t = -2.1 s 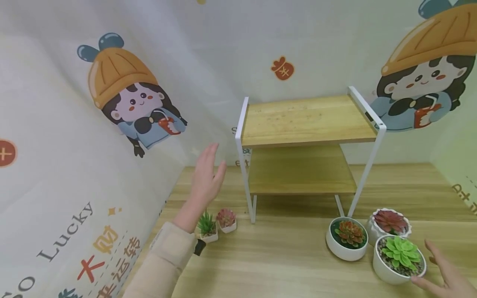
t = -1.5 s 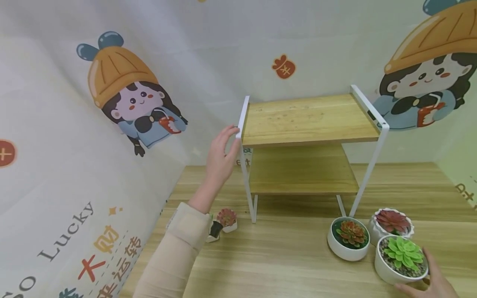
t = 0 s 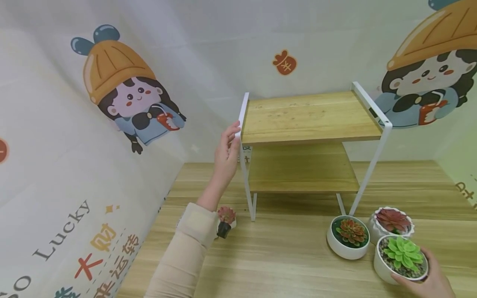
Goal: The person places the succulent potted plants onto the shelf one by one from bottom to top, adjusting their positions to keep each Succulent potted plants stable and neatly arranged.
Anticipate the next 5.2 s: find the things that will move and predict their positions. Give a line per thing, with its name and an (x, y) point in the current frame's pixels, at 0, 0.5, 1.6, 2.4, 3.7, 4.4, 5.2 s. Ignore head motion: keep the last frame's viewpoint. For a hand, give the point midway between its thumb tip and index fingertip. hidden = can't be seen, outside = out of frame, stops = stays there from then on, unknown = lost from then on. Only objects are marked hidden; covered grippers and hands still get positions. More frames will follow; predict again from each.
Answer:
green rosette succulent in tall white pot: (400, 258) (399, 261) (349, 199) (298, 171) (267, 167) (262, 167) (262, 167)
right hand: (389, 253) (387, 252) (341, 191) (290, 164) (260, 161) (258, 160) (267, 161)

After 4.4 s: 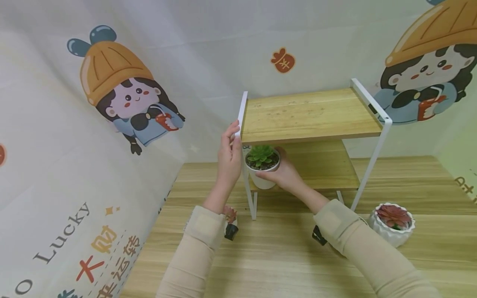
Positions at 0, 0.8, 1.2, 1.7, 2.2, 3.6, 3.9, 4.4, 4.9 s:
right hand: (258, 159) (267, 159) (299, 162) (336, 190) (347, 211) (341, 226) stops

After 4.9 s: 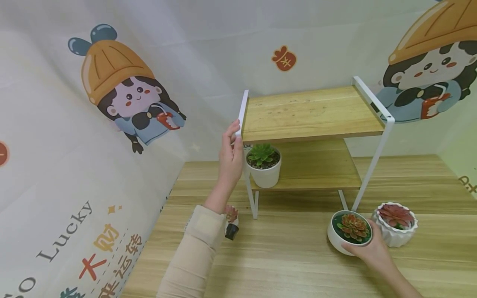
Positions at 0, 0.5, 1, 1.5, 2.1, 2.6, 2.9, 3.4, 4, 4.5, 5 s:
orange-brown succulent in round white bowl: (350, 232) (346, 223) (329, 198) (313, 179) (307, 171) (303, 168) stops
right hand: (340, 225) (337, 216) (321, 192) (305, 172) (300, 164) (296, 162) (295, 161) (294, 161) (310, 164) (364, 192) (390, 207)

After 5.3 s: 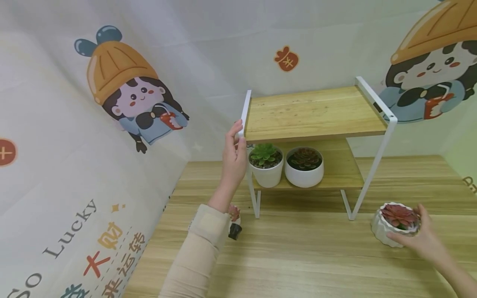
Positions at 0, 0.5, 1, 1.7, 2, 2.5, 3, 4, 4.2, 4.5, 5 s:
red succulent in ribbed white pot: (396, 223) (396, 223) (395, 222) (394, 222) (394, 223) (393, 230) (384, 233) (344, 183) (341, 180) (338, 176) (338, 177)
right hand: (387, 212) (387, 214) (377, 214) (381, 214) (382, 216) (377, 223) (368, 224) (341, 178) (337, 175) (331, 173) (329, 172)

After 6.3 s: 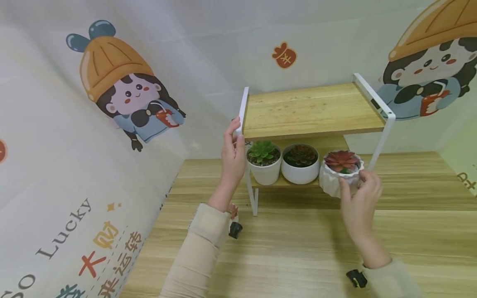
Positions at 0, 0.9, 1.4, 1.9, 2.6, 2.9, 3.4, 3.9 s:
red succulent in ribbed white pot: (341, 171) (341, 171) (341, 167) (341, 161) stops
right hand: (337, 173) (325, 191) (322, 188) (320, 181) (318, 179) (318, 179) (329, 179) (379, 114)

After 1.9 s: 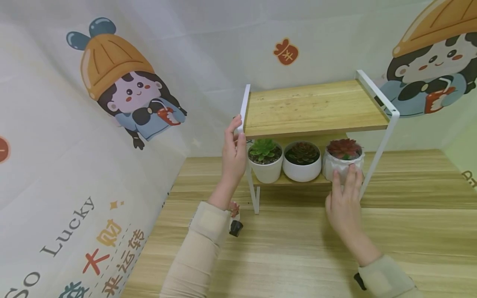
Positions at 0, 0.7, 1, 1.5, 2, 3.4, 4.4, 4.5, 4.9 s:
left hand: (237, 129) (237, 129) (237, 129) (236, 129) (237, 128) (230, 130) (202, 211) (204, 215) (210, 217)
right hand: (322, 179) (321, 178) (321, 178) (331, 177) (382, 111) (369, 108) (372, 110) stops

